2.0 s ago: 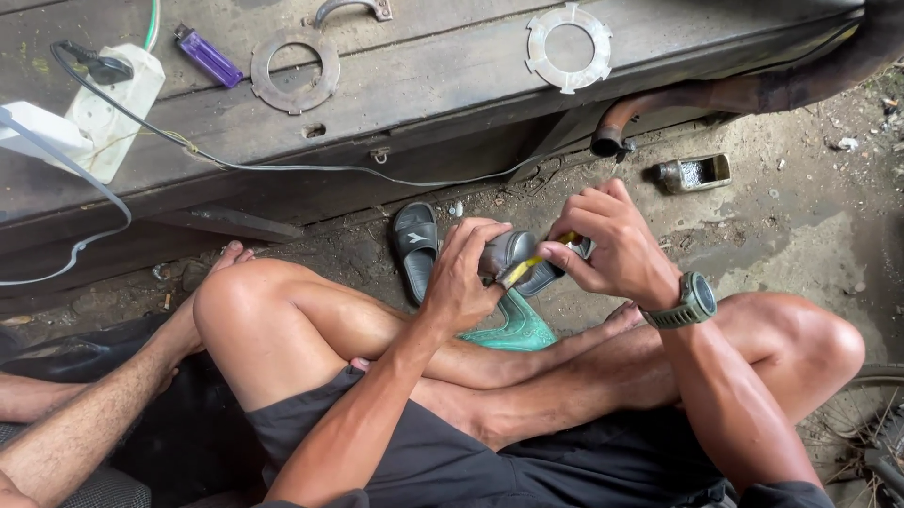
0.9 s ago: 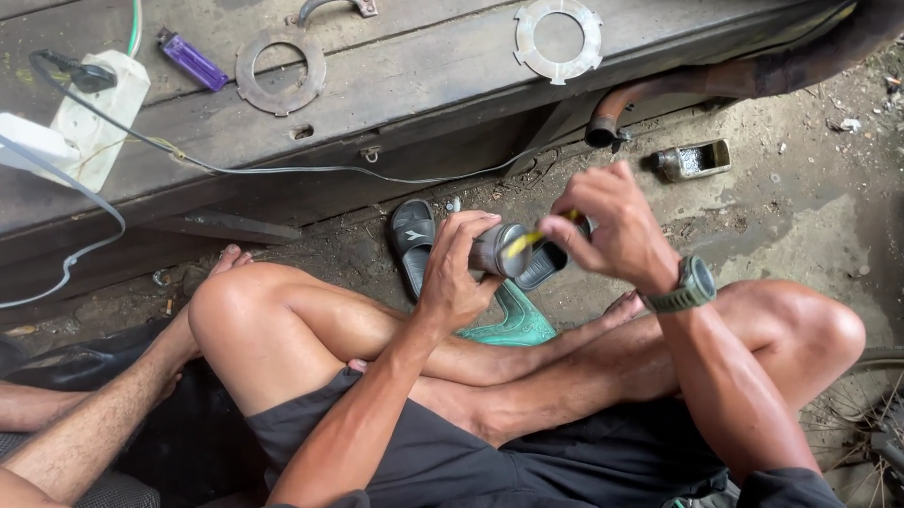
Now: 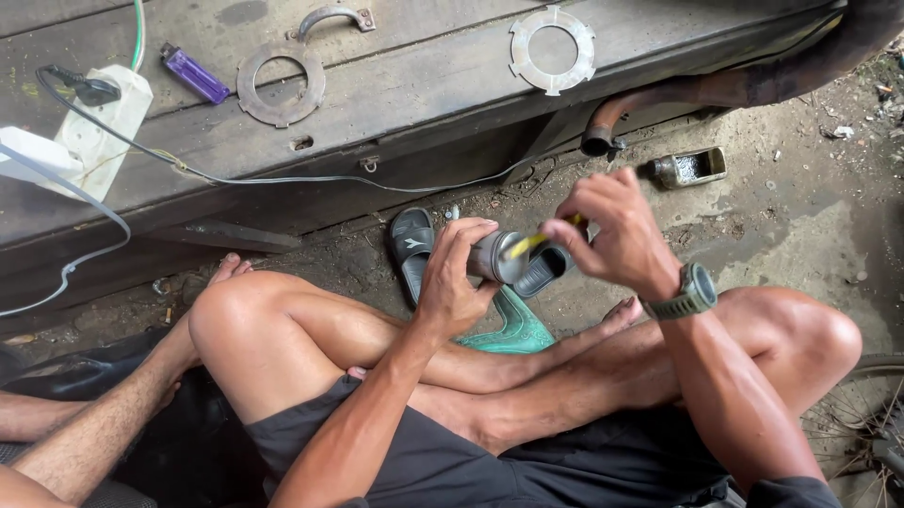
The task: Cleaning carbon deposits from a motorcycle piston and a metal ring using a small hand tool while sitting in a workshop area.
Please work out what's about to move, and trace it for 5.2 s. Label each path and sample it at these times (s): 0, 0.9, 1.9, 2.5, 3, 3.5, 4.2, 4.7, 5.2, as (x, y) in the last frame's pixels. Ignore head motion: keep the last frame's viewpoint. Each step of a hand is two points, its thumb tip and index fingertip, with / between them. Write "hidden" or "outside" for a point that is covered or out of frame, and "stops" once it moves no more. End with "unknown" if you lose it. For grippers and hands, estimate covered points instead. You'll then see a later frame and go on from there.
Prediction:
yellow-handled wire brush: (540, 238) (541, 226) (529, 242) (535, 241) (543, 223) (545, 228) stops
left hand: (503, 276)/(498, 229) (504, 274)/(497, 226) (505, 273)/(497, 228) (500, 271)/(496, 227) (503, 274)/(498, 228) (505, 278)/(499, 229) (516, 285)/(505, 230) (527, 289)/(508, 226) (519, 277)/(490, 221)
right hand: (544, 222)/(562, 221) (547, 213)/(561, 213) (535, 227)/(550, 229) (539, 228)/(556, 229) (552, 207)/(567, 214) (549, 214)/(564, 219) (558, 212)/(573, 215) (562, 208)/(576, 213) (558, 216)/(574, 216)

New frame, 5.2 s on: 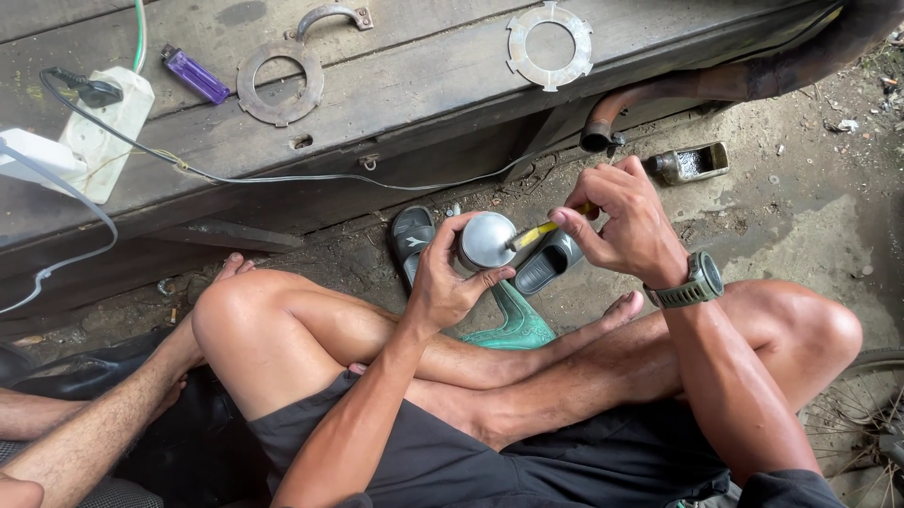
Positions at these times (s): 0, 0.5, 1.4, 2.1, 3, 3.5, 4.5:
yellow-handled wire brush: (548, 227) (528, 246) (524, 239) (529, 244) (538, 215) (533, 229) (537, 221)
left hand: (517, 275)/(488, 220) (518, 269)/(488, 220) (501, 265)/(485, 215) (506, 267)/(488, 218) (517, 273)/(493, 220) (512, 272)/(497, 221) (512, 257)/(477, 208)
right hand: (553, 213)/(570, 214) (533, 231)/(552, 228) (528, 226)/(548, 223) (530, 231)/(549, 227) (548, 199)/(565, 201) (537, 214)/(554, 213) (550, 203)/(569, 203)

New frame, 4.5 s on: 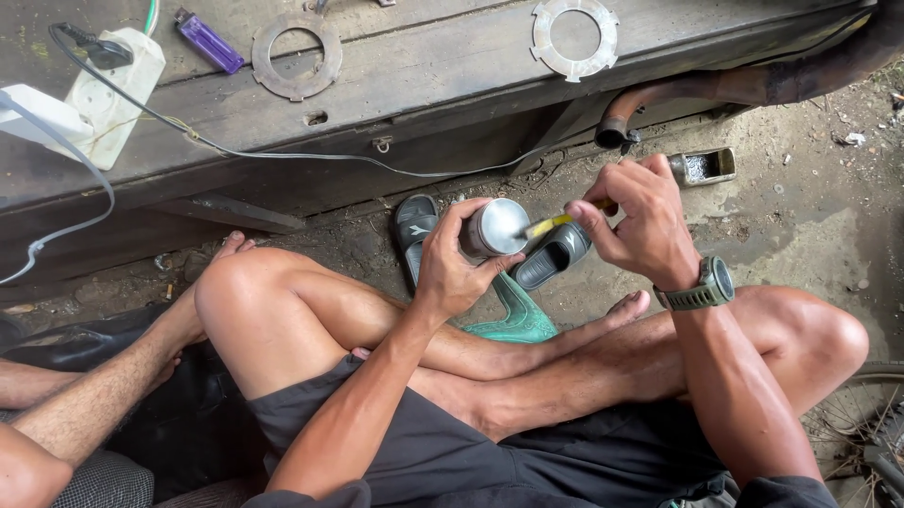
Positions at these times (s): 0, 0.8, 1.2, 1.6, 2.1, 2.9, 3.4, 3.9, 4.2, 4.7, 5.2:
silver motorcycle piston: (496, 229) (508, 242) (509, 245) (508, 244) (508, 244) (504, 242) (503, 240) (502, 239) (501, 238) (505, 236) (540, 266)
yellow-handled wire brush: (554, 222) (549, 219) (539, 246) (538, 244) (552, 218) (538, 242) (541, 231) (541, 230) (530, 242) (582, 177) (539, 194)
left hand: (526, 256)/(493, 204) (529, 273)/(508, 215) (529, 277)/(509, 219) (529, 275)/(507, 219) (527, 277)/(507, 219) (524, 277)/(502, 219) (524, 274)/(499, 215) (523, 273)/(497, 215) (521, 272)/(496, 216) (525, 267)/(496, 206) (550, 279)/(508, 217)
right hand: (569, 204)/(587, 205) (559, 204)/(573, 206) (548, 224)/(564, 224) (548, 228)/(564, 226) (564, 203)/(579, 206) (544, 227)/(560, 227) (553, 214)/(569, 215) (551, 215)/(566, 213) (536, 227)/(555, 226) (593, 165)/(613, 172) (531, 246)/(539, 197)

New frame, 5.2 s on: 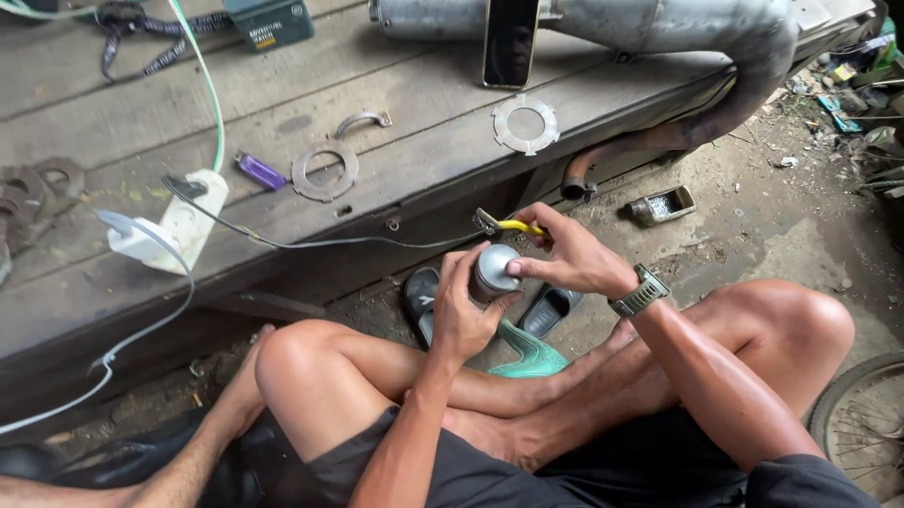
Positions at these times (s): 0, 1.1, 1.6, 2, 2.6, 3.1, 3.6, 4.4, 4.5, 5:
silver motorcycle piston: (494, 272) (449, 182) (501, 134) stops
yellow-handled wire brush: (516, 226) (578, 213) (608, 205) (596, 202) (601, 203) (568, 234) (563, 253) (534, 253) (528, 258) (522, 275)
tarnished dark metal ring: (325, 171) (325, 171) (393, 166) (369, 157) (348, 131) (483, 248) (519, 292) (501, 303) stops
left hand: (529, 297)/(489, 246) (471, 200)/(426, 167) (395, 187)/(385, 170) (382, 185)/(368, 175) (336, 129)/(336, 133) (442, 244)/(445, 237) (467, 285)/(500, 286) (448, 288)/(507, 280) (449, 290)/(503, 282) (455, 289)/(499, 275)
right hand: (511, 270)/(517, 229) (576, 229)/(578, 223) (607, 217)/(609, 210) (595, 212)/(595, 207) (598, 213)/(599, 207) (559, 255)/(551, 246) (537, 277)/(537, 283) (545, 257)/(553, 257) (545, 266)/(550, 261) (527, 280)/(529, 276)

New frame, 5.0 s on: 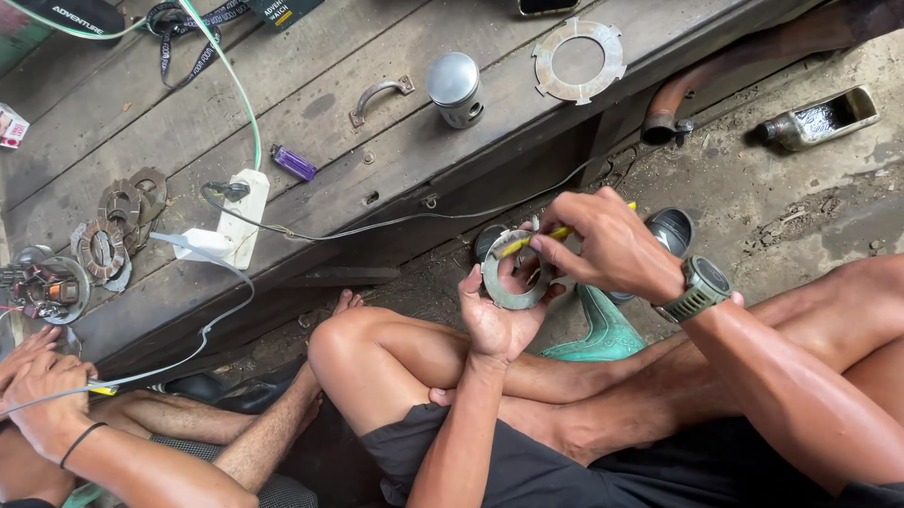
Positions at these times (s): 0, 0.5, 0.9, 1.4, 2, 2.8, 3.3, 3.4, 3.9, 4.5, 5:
yellow-handled wire brush: (534, 238) (544, 240) (522, 272) (531, 251) (532, 244) (516, 278) (510, 282) (516, 267) (517, 265) (508, 294) (510, 296)
tarnished dark metal ring: (517, 270) (517, 280) (511, 282) (514, 285) (517, 284) (513, 284) (513, 289) stops
left hand: (467, 266)/(518, 241) (467, 262)/(522, 246) (471, 264)/(520, 251) (471, 264)/(528, 240) (467, 266)/(525, 253) (478, 268)/(507, 276) (474, 281)/(529, 253) (482, 282)/(515, 275) (481, 288)/(514, 271) (469, 286)/(520, 258) (465, 288)/(523, 252)
right hand: (539, 245)/(545, 237) (540, 247)/(559, 241) (513, 286)/(536, 277) (527, 257)/(555, 257) (533, 256)/(541, 244) (518, 286)/(533, 290) (513, 291)/(528, 296) (520, 275)/(536, 283) (519, 273)/(532, 279) (510, 298)/(522, 304) (513, 304)/(523, 309)

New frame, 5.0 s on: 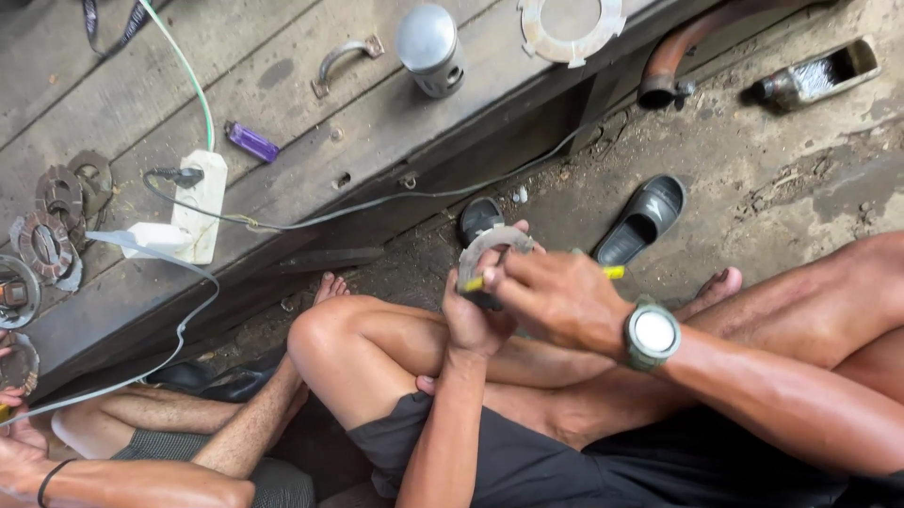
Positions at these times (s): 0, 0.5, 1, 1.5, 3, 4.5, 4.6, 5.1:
yellow-handled wire brush: (497, 281) (496, 270) (499, 258) (506, 240) stops
tarnished dark metal ring: (496, 262) (496, 261) (494, 260) (491, 262) (484, 269) (486, 278) stops
left hand: (451, 266)/(511, 224) (449, 263)/(504, 220) (448, 260)/(507, 219) (469, 264)/(510, 223) (435, 266)/(501, 227) (434, 271)/(502, 237) (434, 272)/(502, 236) (441, 276)/(504, 244)
right hand: (501, 290)/(512, 293) (501, 276)/(515, 284) (501, 268)/(516, 274) (513, 245)/(520, 250) (516, 251)/(531, 262) stops

